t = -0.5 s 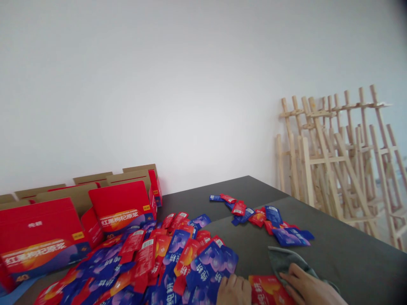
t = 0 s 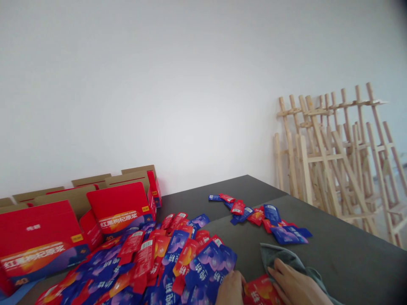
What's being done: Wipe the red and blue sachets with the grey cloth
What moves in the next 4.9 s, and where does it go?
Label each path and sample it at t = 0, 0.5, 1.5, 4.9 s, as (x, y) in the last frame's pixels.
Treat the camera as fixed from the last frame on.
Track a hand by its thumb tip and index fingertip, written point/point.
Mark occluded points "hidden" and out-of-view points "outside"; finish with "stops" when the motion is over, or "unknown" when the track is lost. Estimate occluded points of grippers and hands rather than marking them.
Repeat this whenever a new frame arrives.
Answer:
grey cloth: (287, 261) (286, 265) (283, 274) (324, 266)
red sachet: (261, 291) (253, 296) (253, 283) (243, 284)
blue sachet: (288, 236) (288, 236) (288, 236) (271, 239)
left hand: outside/(245, 289) outside/(242, 281) (234, 280)/(236, 280) (221, 269)/(227, 274)

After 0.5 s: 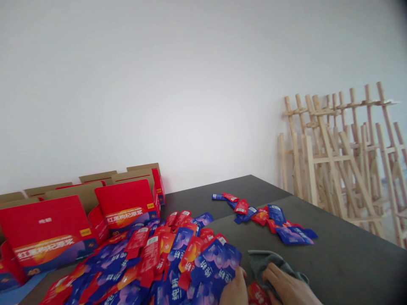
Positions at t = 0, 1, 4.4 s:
grey cloth: (290, 265) (287, 274) (330, 267)
red sachet: (257, 294) (257, 282) (247, 282)
blue sachet: (293, 236) (293, 236) (275, 239)
left hand: outside/(245, 279) (238, 278)/(240, 278) (225, 266)/(231, 272)

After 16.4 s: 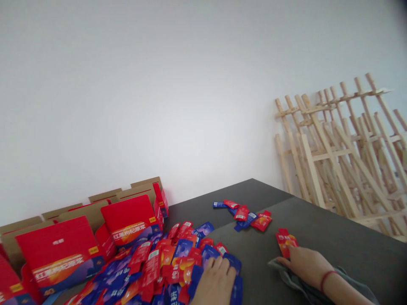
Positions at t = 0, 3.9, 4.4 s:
grey cloth: (305, 286) (308, 281) (284, 282)
blue sachet: (216, 284) (197, 293) (197, 293)
red sachet: (287, 244) (268, 287) (268, 298)
left hand: (232, 284)/(233, 278) (261, 304)/(250, 273) (248, 302)/(256, 299)
right hand: (279, 255)/(287, 258) (295, 286)/(280, 282) (279, 277)/(267, 275)

